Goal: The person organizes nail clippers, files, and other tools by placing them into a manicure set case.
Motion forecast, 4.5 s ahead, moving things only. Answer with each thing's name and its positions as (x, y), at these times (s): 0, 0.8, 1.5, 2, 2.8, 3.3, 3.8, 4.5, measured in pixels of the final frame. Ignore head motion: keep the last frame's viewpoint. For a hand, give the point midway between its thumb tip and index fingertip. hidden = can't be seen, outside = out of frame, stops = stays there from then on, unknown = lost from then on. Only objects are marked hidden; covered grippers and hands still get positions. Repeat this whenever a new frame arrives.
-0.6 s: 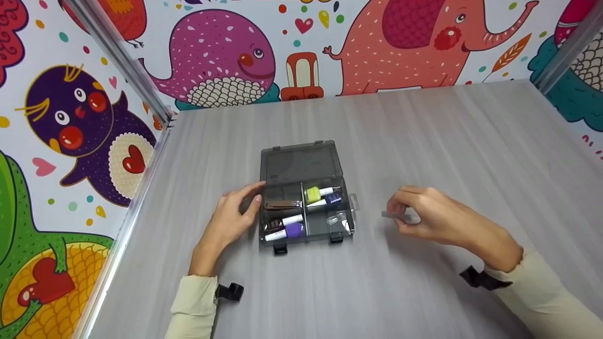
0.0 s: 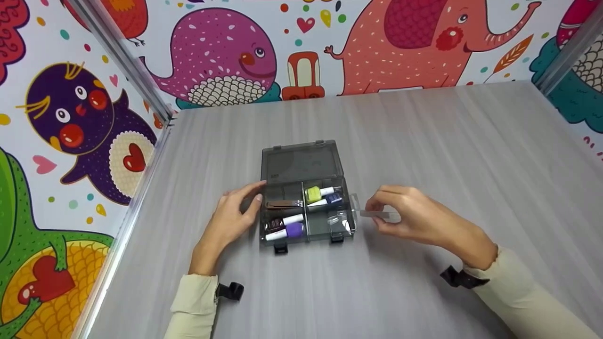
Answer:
gray metal nail file: (375, 214) (344, 218) (337, 219) (333, 222) (334, 221) (335, 221) (335, 221) (330, 225)
right hand: (373, 221) (345, 224) (332, 224) (328, 221) (347, 206) (359, 216) (358, 221) (355, 222)

